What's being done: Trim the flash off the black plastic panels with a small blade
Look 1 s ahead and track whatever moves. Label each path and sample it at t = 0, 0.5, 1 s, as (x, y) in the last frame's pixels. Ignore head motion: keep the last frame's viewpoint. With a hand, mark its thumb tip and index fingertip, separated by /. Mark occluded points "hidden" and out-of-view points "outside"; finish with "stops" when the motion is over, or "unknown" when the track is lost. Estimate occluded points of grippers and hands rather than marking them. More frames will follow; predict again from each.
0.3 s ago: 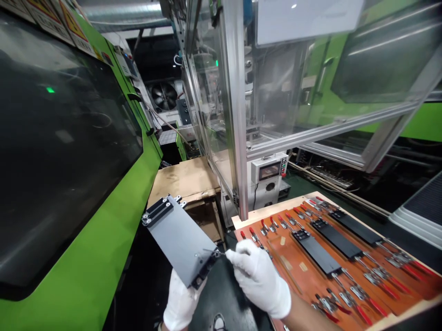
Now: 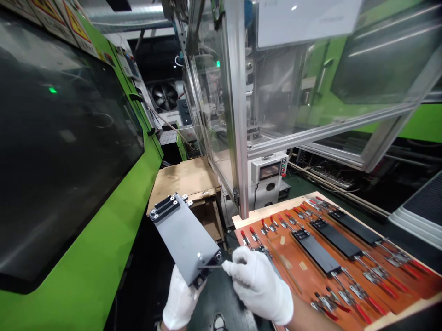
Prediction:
small metal blade: (214, 267) (215, 270) (210, 278)
right hand: (241, 267)/(225, 266) (239, 275)/(224, 277) (231, 282)/(218, 286)

